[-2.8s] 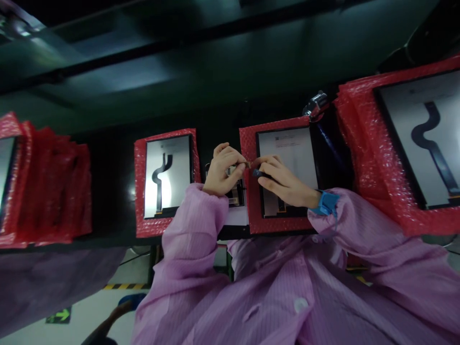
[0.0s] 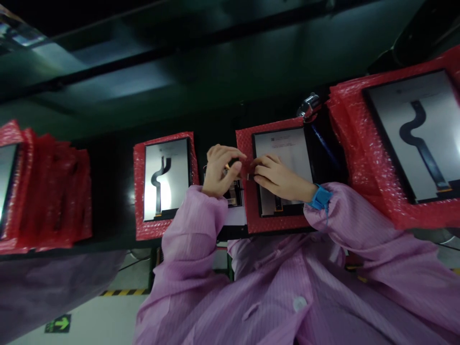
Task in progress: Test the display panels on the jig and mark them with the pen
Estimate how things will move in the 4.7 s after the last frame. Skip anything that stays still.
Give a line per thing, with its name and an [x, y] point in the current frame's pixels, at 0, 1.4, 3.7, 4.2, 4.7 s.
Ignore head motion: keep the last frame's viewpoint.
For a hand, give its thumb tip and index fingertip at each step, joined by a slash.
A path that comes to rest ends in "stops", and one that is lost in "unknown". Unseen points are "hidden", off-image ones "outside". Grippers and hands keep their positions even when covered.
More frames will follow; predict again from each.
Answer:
display panel with black flex cable: [283, 172] [287, 175] hidden [241, 171] hidden
orange test jig connector cable: [236, 169] [223, 162] stops
left hand: [239, 160]/[244, 159] [270, 213]/[267, 198] unknown
right hand: [254, 177]/[254, 181] [312, 190]/[313, 183] [234, 180]/[224, 164] [271, 177]/[265, 154] [284, 120]/[291, 102]

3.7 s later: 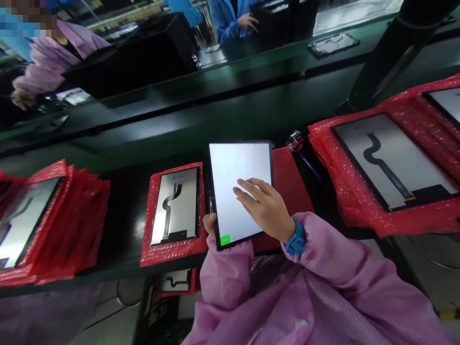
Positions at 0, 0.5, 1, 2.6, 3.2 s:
display panel with black flex cable: hidden [242, 192] hidden hidden [275, 189]
right hand: [236, 199]/[228, 187] [265, 193]/[260, 177] [273, 151]/[278, 138] unknown

